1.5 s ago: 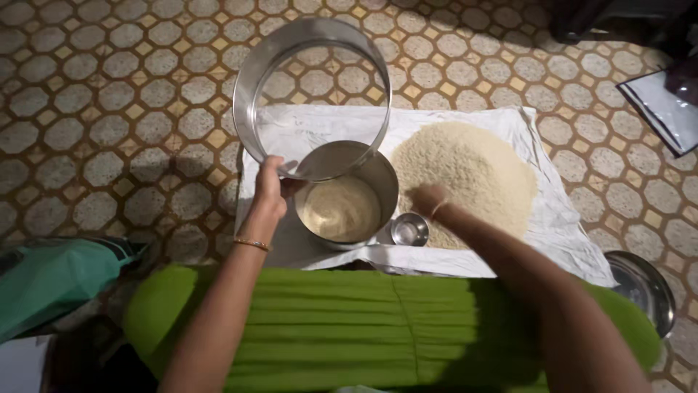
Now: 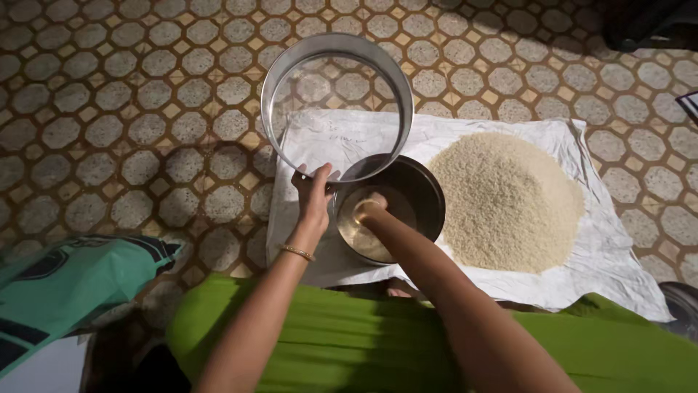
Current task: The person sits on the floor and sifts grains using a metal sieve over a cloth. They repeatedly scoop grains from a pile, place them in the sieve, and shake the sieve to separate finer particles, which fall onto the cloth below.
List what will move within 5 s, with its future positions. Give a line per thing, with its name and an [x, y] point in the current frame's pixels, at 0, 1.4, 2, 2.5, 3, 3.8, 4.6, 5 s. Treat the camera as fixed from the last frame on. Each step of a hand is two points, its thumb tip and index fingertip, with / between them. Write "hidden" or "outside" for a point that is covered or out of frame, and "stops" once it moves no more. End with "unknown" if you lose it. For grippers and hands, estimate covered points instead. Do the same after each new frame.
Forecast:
round metal sieve: [337, 108] [342, 122] [356, 134] stops
small steel cup: hidden [394, 213] [377, 129] [391, 231] [383, 225] [373, 219] [404, 138] [456, 90]
left hand: [326, 168]/[305, 165] [321, 161]/[320, 168] [325, 166]/[326, 175] [325, 168]/[324, 176] [326, 173]/[324, 180] [330, 169]/[328, 175] stops
right hand: [355, 213]/[348, 203] [409, 211]/[395, 200] [389, 116]/[378, 97] [405, 233]/[382, 210] [363, 223]/[356, 219] [390, 213]/[379, 206] [415, 124]/[411, 93] [465, 91]/[449, 61]

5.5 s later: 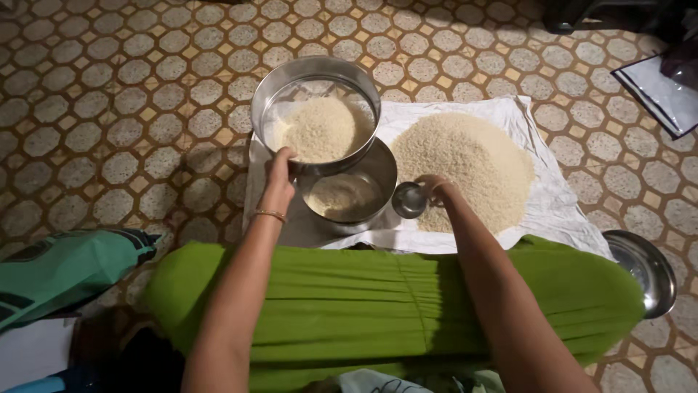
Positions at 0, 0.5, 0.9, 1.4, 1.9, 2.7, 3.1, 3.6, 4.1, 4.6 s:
round metal sieve: [316, 115] [358, 132] [378, 136] [365, 132] [338, 132] [352, 167] [354, 177] [353, 176] [356, 176] [361, 174]
left hand: [290, 150]/[291, 154] [297, 137]/[304, 140] [329, 135]/[312, 127] [305, 129]/[299, 128] [282, 127]/[286, 132] [298, 141]/[282, 122] [307, 153]/[310, 157] [317, 149]/[311, 145] [315, 147]/[311, 143] [231, 140]/[231, 132]
right hand: [415, 190]/[412, 181] [396, 136]/[405, 123] [430, 117]/[416, 130] [447, 108]/[417, 121] [413, 108]/[389, 123] [401, 133]/[396, 137] [398, 137]/[394, 144] [397, 136]/[393, 142] [401, 136]/[396, 144] [403, 138]/[400, 142]

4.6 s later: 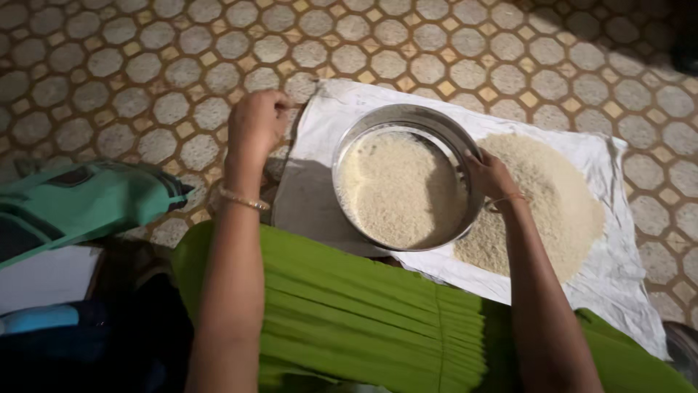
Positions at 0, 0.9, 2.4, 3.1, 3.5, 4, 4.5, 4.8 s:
round metal sieve: [408, 178] [396, 187] stops
left hand: [285, 114]/[287, 106] [393, 171]/[395, 153] [376, 165]/[379, 162] [387, 195]/[384, 194] [389, 197]/[385, 195] [393, 178]/[388, 185] [392, 170]/[394, 179] [395, 178]/[387, 183]
right hand: [467, 153]/[462, 154] [456, 160]/[456, 157] stops

